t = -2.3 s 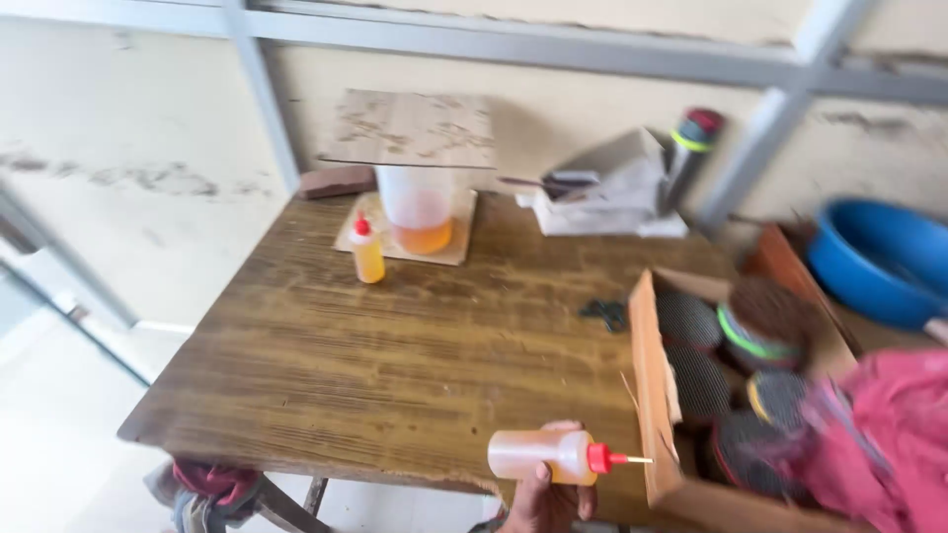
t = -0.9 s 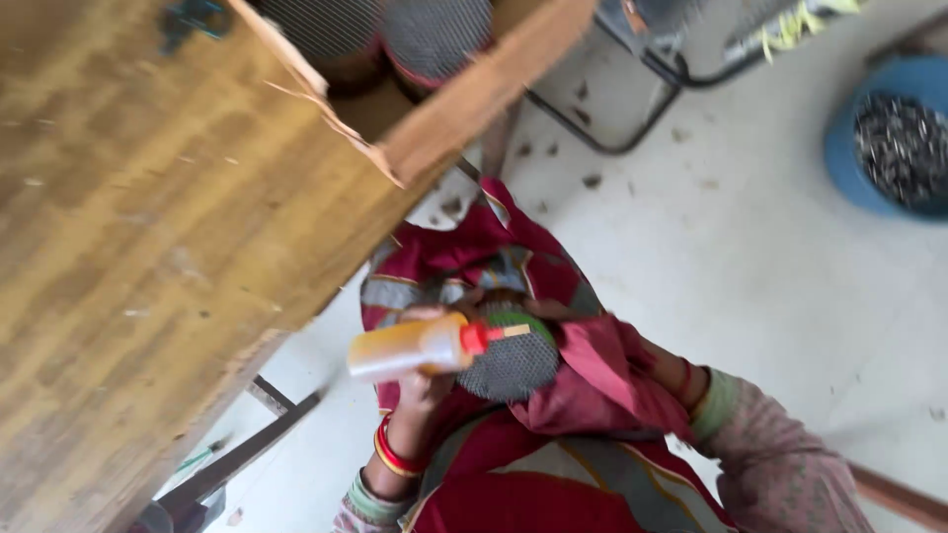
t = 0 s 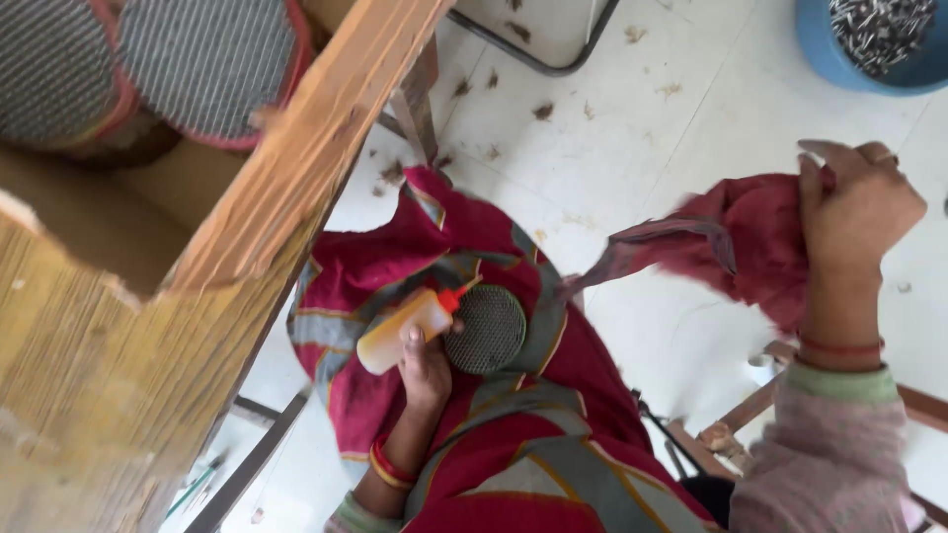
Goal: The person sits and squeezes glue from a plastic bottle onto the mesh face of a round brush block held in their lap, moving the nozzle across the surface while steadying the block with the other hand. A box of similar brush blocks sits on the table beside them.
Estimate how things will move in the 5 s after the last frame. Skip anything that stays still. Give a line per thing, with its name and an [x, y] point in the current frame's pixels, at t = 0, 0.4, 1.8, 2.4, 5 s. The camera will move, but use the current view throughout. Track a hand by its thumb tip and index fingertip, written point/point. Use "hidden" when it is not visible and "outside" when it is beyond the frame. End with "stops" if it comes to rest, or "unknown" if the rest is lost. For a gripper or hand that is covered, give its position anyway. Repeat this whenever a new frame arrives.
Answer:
plastic glue bottle with red nozzle: [407, 330] [446, 303] [442, 246] [481, 317] hidden
round brush block with green band: [484, 329] [513, 321] [534, 248] [522, 248] hidden
torn red cloth rag: [733, 244] [610, 261] [657, 260] [660, 236] [660, 236]
left hand: [409, 328]/[422, 297] [454, 305]/[464, 281] [443, 256]/[464, 236] [510, 319]/[487, 273] unknown
right hand: [770, 182]/[773, 165] [519, 370]/[540, 271] [576, 291]/[603, 190] [532, 292]/[541, 206] unknown

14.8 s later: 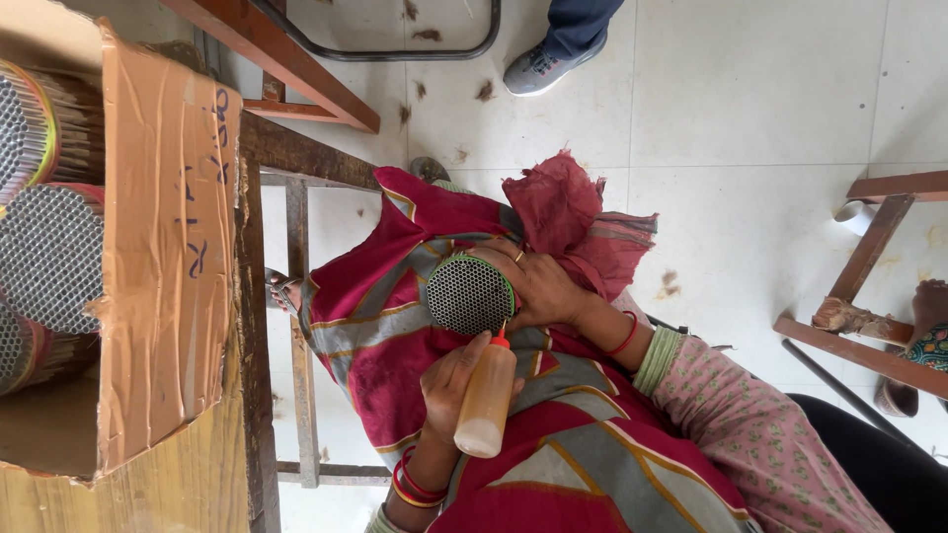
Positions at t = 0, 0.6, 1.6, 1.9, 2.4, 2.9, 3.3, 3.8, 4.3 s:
plastic glue bottle with red nozzle: [486, 398] [486, 401] [487, 372] [487, 368] [487, 371] [488, 375] [487, 378] [486, 382] [486, 389]
left hand: [522, 377]/[483, 332] [521, 378]/[483, 336] [522, 347]/[479, 308] [522, 345]/[482, 306] [521, 350]/[481, 310] [523, 354]/[482, 314] [522, 357]/[482, 319] [522, 361]/[484, 326] [521, 368]/[482, 324]

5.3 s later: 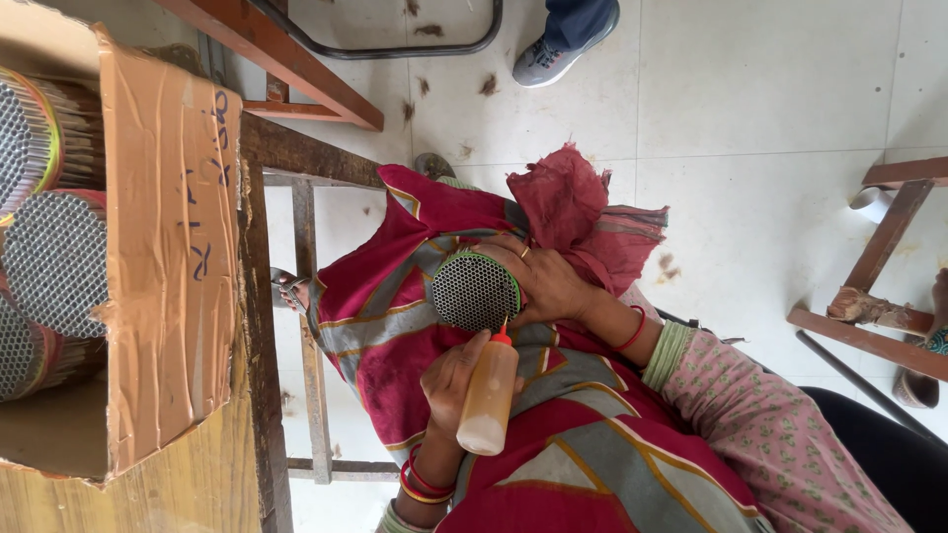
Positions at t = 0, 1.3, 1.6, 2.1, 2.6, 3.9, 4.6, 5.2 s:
plastic glue bottle with red nozzle: [489, 395] [492, 398] [476, 396] [481, 368] [482, 368] [481, 381] stops
left hand: [523, 372]/[482, 332] [527, 378]/[486, 336] [516, 373]/[473, 335] [516, 343]/[473, 307] [517, 343]/[473, 308] [514, 357]/[473, 317] [517, 359]/[474, 318] [519, 358]/[479, 328]

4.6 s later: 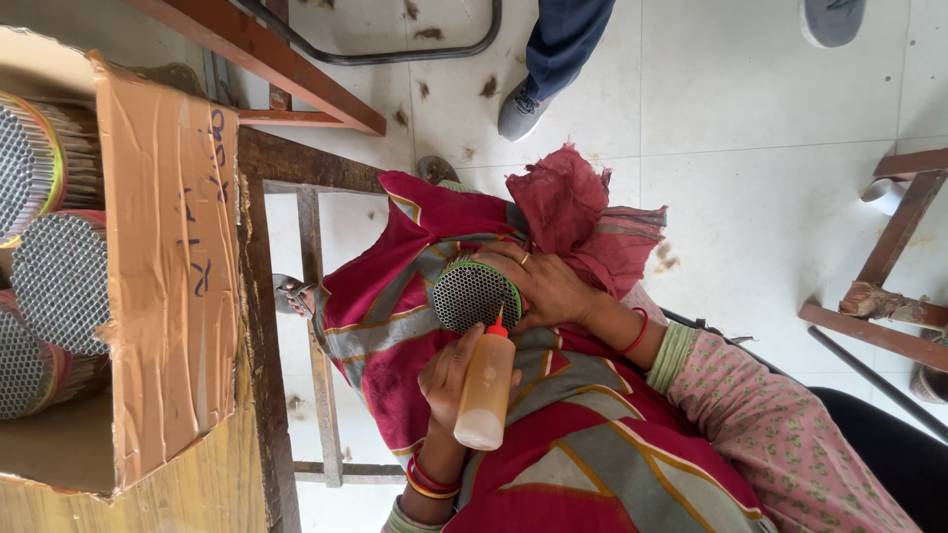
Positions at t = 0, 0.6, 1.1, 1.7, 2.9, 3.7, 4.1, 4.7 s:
plastic glue bottle with red nozzle: [486, 388] [487, 388] [484, 390] [488, 394] [487, 403] [488, 402] [471, 374] [474, 368]
left hand: [519, 365]/[475, 324] [521, 364]/[480, 334] [519, 366]/[480, 342] [521, 369]/[476, 334] [523, 379]/[477, 337] [521, 382]/[476, 339] [507, 350]/[460, 313] [510, 342]/[464, 304]

